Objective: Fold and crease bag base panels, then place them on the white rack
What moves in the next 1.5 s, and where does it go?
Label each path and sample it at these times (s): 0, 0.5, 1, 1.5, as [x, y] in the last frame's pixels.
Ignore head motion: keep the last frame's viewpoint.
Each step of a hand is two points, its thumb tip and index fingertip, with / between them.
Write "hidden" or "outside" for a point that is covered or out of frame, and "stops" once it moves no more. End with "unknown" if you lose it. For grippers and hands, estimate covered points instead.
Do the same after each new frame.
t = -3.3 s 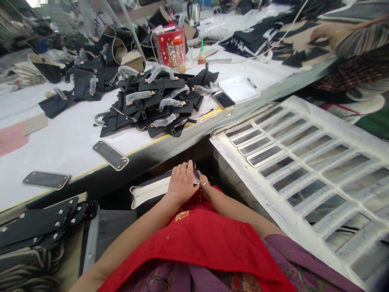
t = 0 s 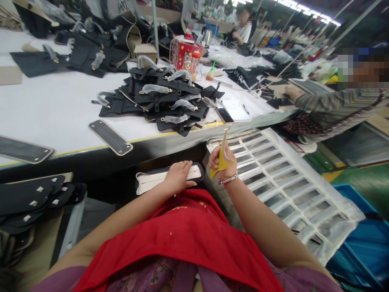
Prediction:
yellow plastic creasing tool: [221, 158] [211, 159] [207, 146] hidden
left hand: [195, 183]/[192, 162] [196, 183]/[193, 163] [195, 183]/[193, 163] [137, 170]/[137, 160]
right hand: [225, 140]/[214, 155] [217, 143]/[208, 156] [209, 130]/[202, 145] unknown

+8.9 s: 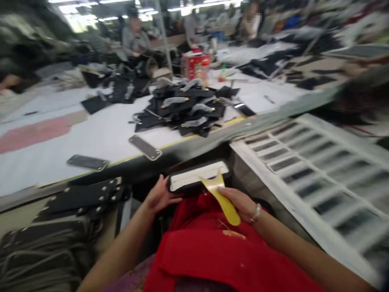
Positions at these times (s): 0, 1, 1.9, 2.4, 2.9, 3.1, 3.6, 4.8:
black bag with white base: hidden [193, 174] [194, 172] [197, 170] [199, 170] [197, 170] [197, 171] [203, 172]
yellow plastic creasing tool: hidden [182, 202] [173, 197] [176, 191] [177, 193] [177, 194] [178, 197] [178, 198]

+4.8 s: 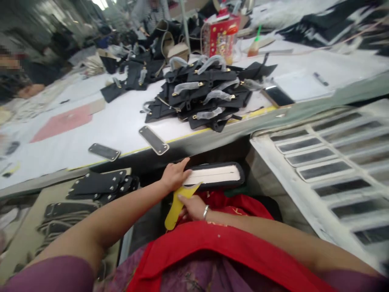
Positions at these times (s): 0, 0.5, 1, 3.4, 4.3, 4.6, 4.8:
black bag with white base: [212, 175] [203, 176] [203, 175] [210, 185] [210, 180] [208, 182] [207, 182]
yellow plastic creasing tool: [179, 204] [193, 201] [196, 196] [175, 132] stops
left hand: [189, 170]/[187, 159] [170, 179]/[172, 170] [170, 170]/[177, 167] [182, 192]/[192, 173] [182, 193]/[185, 165] [177, 173]/[181, 168] [180, 175]/[183, 169]
right hand: [178, 196]/[177, 203] [189, 195]/[189, 205] [188, 193]/[190, 201] [238, 204]/[234, 172] [238, 192]/[232, 167] [235, 171]/[229, 170] [233, 173]/[228, 170]

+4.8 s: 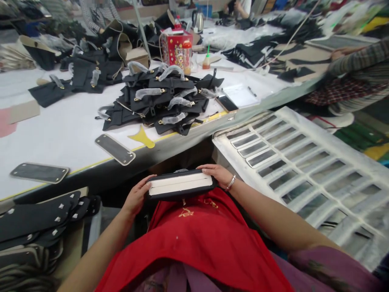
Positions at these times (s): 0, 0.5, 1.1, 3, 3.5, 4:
left hand: [153, 182]/[155, 175] [149, 206]/[157, 205] [149, 208]/[153, 208] unknown
right hand: [202, 172]/[198, 169] [230, 192]/[221, 194] [221, 203]/[217, 208] unknown

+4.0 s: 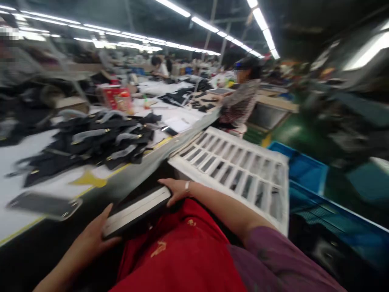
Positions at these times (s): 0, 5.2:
right hand: [168, 211]/[156, 187] outside

